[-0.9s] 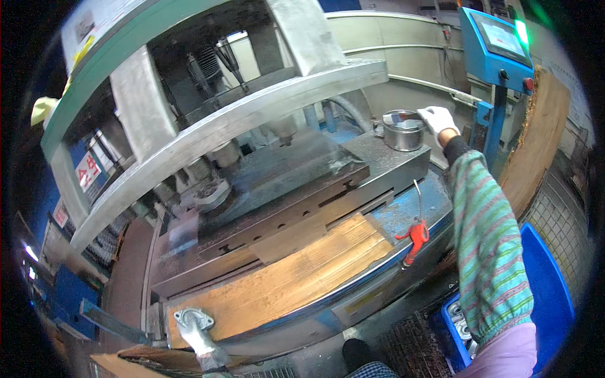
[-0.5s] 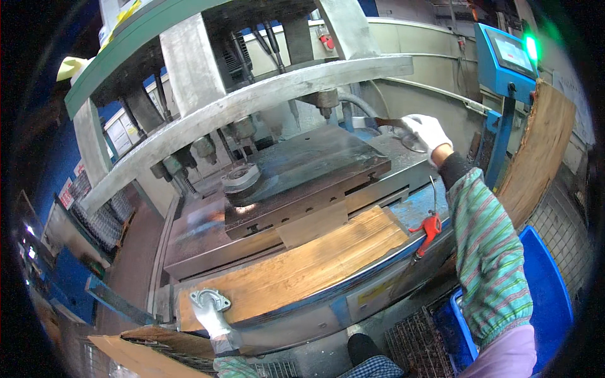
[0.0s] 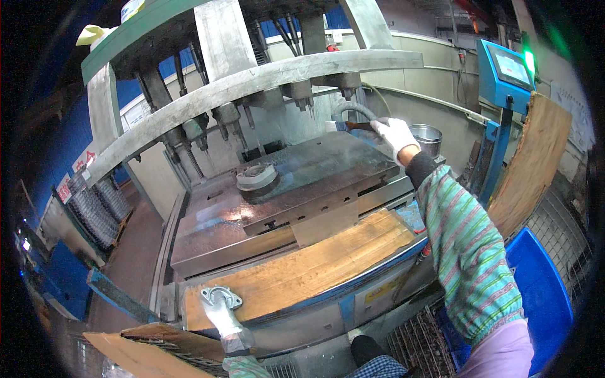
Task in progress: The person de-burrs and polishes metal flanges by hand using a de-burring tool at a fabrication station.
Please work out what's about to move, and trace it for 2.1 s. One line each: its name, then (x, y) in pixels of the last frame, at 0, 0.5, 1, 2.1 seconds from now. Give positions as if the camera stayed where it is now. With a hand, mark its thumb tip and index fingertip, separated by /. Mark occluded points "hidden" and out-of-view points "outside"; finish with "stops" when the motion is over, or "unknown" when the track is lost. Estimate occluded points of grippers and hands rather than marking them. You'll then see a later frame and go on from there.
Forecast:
small brush with brown handle: (354, 126) (339, 112) (329, 121) (264, 166)
right hand: (372, 123)/(372, 125) (358, 110)/(358, 113) (343, 122)/(346, 123) (269, 169)/(275, 169)

